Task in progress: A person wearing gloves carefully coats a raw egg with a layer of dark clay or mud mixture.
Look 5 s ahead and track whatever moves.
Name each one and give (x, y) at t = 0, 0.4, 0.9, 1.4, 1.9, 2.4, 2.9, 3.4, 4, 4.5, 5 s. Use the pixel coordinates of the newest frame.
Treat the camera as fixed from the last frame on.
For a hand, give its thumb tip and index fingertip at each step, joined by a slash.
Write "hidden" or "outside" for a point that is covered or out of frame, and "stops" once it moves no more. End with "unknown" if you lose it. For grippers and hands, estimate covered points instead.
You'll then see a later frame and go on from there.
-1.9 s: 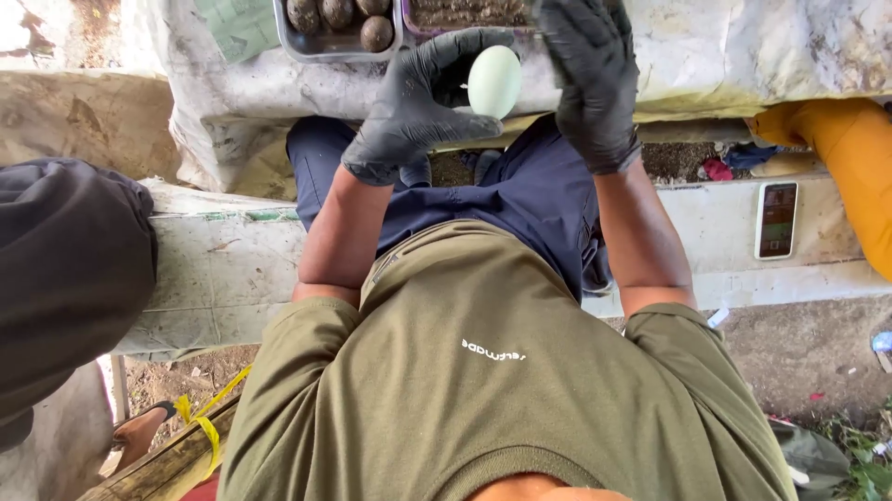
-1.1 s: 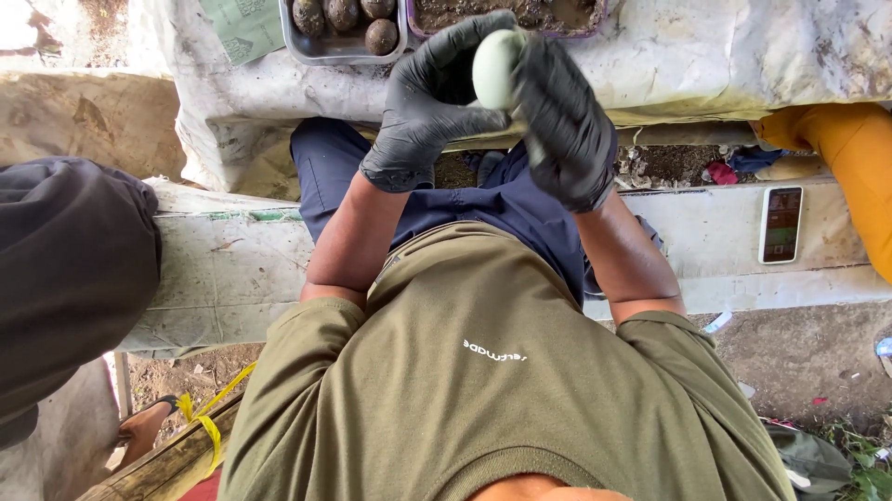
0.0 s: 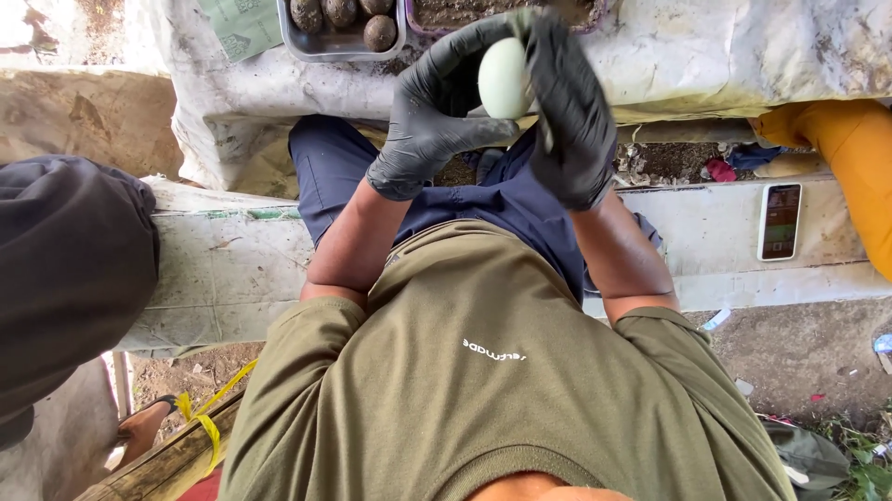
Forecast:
pale green egg: (505, 78) (492, 67) (511, 69) (485, 45) (505, 74) (501, 63) (501, 62) (507, 57) (497, 44) (507, 42) (494, 34)
green-backed sandpaper piece: (532, 67) (522, 78) (540, 55) (510, 66) (519, 49) (529, 58) (523, 57) (537, 42) (510, 47) (546, 23) (524, 39)
left hand: (512, 131)/(497, 23) (507, 127)/(488, 19) (534, 103)/(498, 18) (515, 92)/(468, 8) (522, 112)/(489, 25) (524, 114)/(483, 18) (521, 97)/(487, 18) (522, 94)/(483, 14) (516, 79)/(472, 5) (523, 73)/(478, 3) (516, 70)/outside
right hand: (548, 79)/(534, 38) (536, 110)/(534, 68) (543, 107)/(540, 58) (524, 130)/(521, 72) (535, 118)/(526, 65) (536, 124)/(528, 75) (532, 123)/(528, 70) (541, 97)/(540, 49) (525, 97)/(519, 45) (543, 62)/(539, 15) (531, 89)/(528, 45)

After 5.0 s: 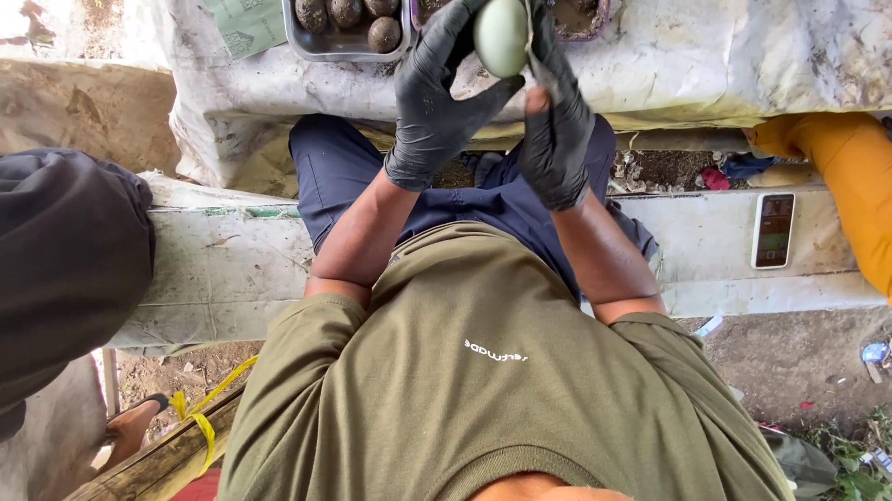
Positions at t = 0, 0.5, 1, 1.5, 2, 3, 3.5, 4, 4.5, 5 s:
pale green egg: (502, 36) (502, 39) (509, 63) (522, 54) (490, 34) (509, 56) (491, 51) (486, 48) (497, 42) (510, 62)
green-backed sandpaper piece: (532, 42) (527, 47) (535, 42) (554, 37) (510, 38) (542, 33) (510, 44) (504, 38) (533, 64) (538, 39)
left hand: (522, 73)/(479, 0) (523, 72)/(482, 3) (526, 87)/(490, 17) (536, 87)/(507, 18) (514, 61)/outside (517, 76)/(499, 25) (501, 68)/(488, 22) (495, 66)/(483, 18) (510, 75)/(479, 10) (526, 92)/(502, 24)
right hand: (537, 92)/(535, 48) (534, 100)/(533, 51) (536, 84)/(536, 39) (547, 81)/(555, 52) (520, 90)/(522, 50) (535, 65)/(540, 16) (521, 79)/(521, 27) (514, 88)/(516, 37) (536, 86)/(533, 54) (535, 72)/(534, 32)

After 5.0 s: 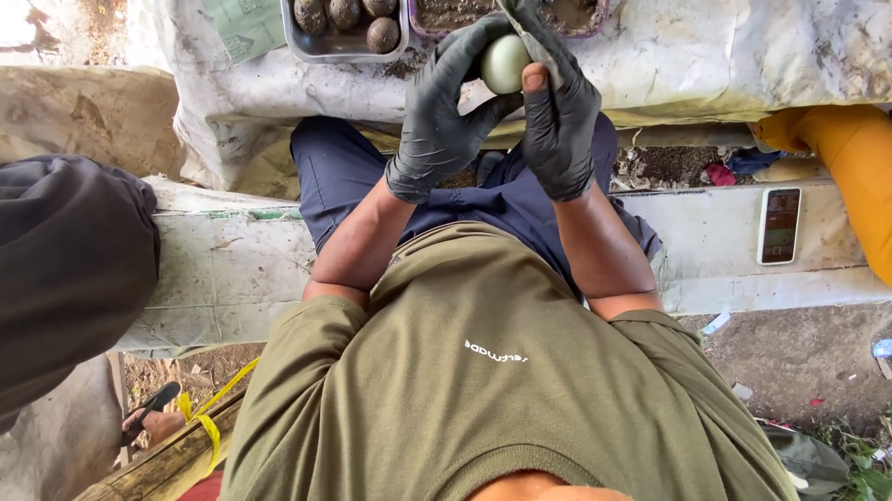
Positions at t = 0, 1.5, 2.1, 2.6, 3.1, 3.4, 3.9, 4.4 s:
pale green egg: (506, 63) (483, 34) (510, 54) (485, 43) (492, 53) (485, 53) (484, 60) (501, 94)
green-backed sandpaper piece: (534, 39) (528, 53) (543, 32) (509, 41) (515, 39) (520, 56) (509, 65) (522, 67)
left hand: (523, 91)/(498, 24) (507, 59)/(469, 10) (526, 72)/(488, 22) (512, 73)/(477, 11) (507, 79)/(490, 28) (487, 70)/(483, 25) (477, 71)/(490, 33) (488, 88)/(506, 68)
right hand: (532, 72)/(530, 32) (533, 85)/(535, 49) (549, 70)/(553, 34) (525, 91)/(529, 48) (527, 92)/(529, 50) (525, 102)/(520, 73) (517, 109)/(514, 61) (480, 131)/(515, 44)

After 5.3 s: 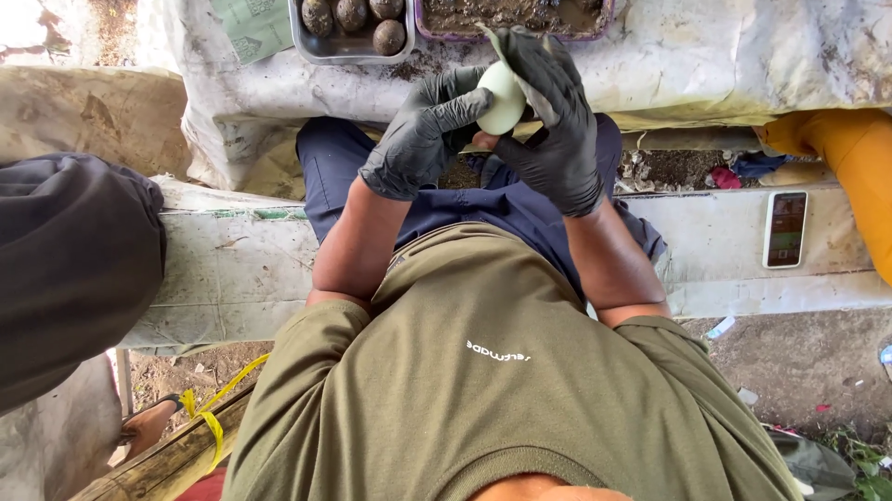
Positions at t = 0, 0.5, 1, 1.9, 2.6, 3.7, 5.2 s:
pale green egg: (500, 97) (498, 101) (493, 108) (488, 116) (478, 69) (487, 86) (504, 85)
green-backed sandpaper piece: (516, 70) (515, 70) (493, 89) (477, 77) (502, 76) (499, 64) (490, 33)
left hand: (486, 94)/(508, 78) (488, 99)/(512, 84) (493, 100)/(498, 94) (486, 121)/(492, 107) (474, 82)/(490, 42) (477, 94)/(488, 54) (504, 114)/(497, 61)
right hand: (473, 126)/(513, 55) (467, 141)/(506, 50) (472, 131)/(495, 64) (468, 148)/(484, 67) (483, 101)/(503, 59) (472, 111)/(503, 45) (512, 113)/(513, 56)

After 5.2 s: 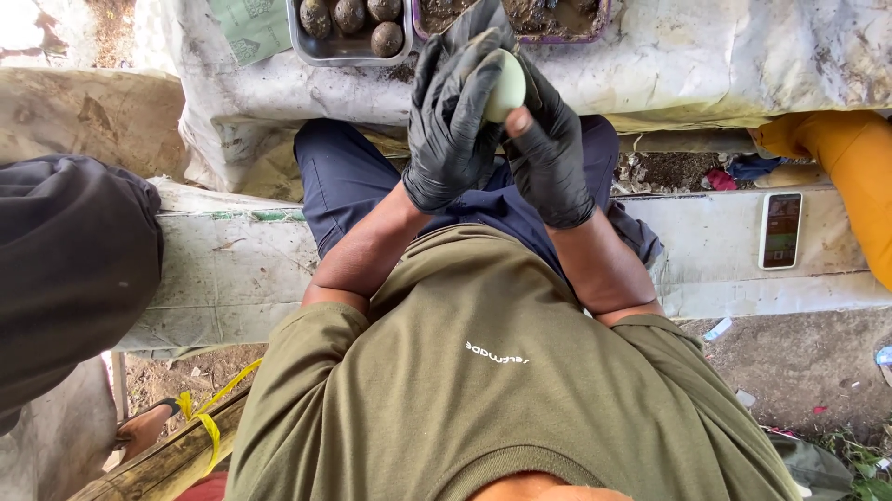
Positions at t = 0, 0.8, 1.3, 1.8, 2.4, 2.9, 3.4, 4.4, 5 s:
pale green egg: (502, 85) (510, 74) (478, 57) (479, 76) (480, 76) (478, 79) (469, 63) (469, 59) (481, 72)
green-backed sandpaper piece: (488, 33) (523, 48) (496, 69) (484, 51) (492, 49) (466, 52) (483, 69) (512, 66) (508, 43)
left hand: (502, 114)/(495, 62) (484, 79)/(496, 49) (479, 78)/(476, 28) (482, 94)/(473, 38) (475, 97)/(469, 41) (484, 90)/(487, 48) (471, 84)/(469, 41) (482, 82)/(449, 39) (490, 100)/(464, 36)
right hand: (510, 113)/(510, 57) (495, 103)/(538, 44) (483, 136)/(502, 77) (504, 98)/(494, 50) (513, 96)/(503, 50) (490, 110)/(472, 56) (497, 135)/(487, 83) (528, 102)/(517, 61) (518, 80)/(505, 47)

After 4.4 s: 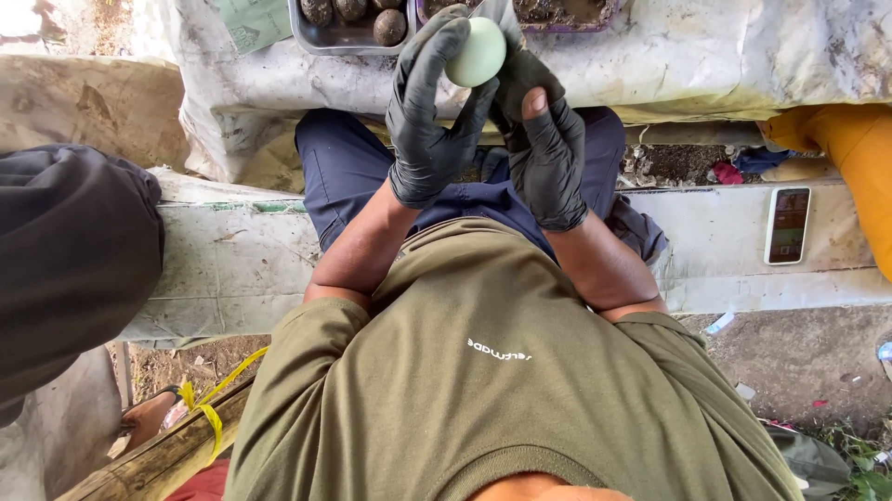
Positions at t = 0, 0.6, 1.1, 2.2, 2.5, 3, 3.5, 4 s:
pale green egg: (475, 52) (487, 65) (484, 55) (499, 82) (503, 88) (500, 93) (497, 89) (449, 47)
green-backed sandpaper piece: (519, 58) (515, 35) (512, 44) (467, 59) (500, 45) (493, 43) (506, 55) (517, 75)
left hand: (488, 75)/(454, 31) (496, 94)/(470, 28) (493, 90)/(458, 20) (500, 92)/(480, 32) (520, 112)/(494, 54) (517, 118)/(493, 53) (509, 110)/(492, 65) (467, 70)/(431, 19)
right hand: (534, 97)/(524, 54) (525, 73)/(512, 39) (521, 88)/(510, 53) (493, 120)/(487, 66) (528, 76)/(508, 51) (534, 86)/(516, 57) (534, 84)/(517, 56) (554, 91)/(533, 81)

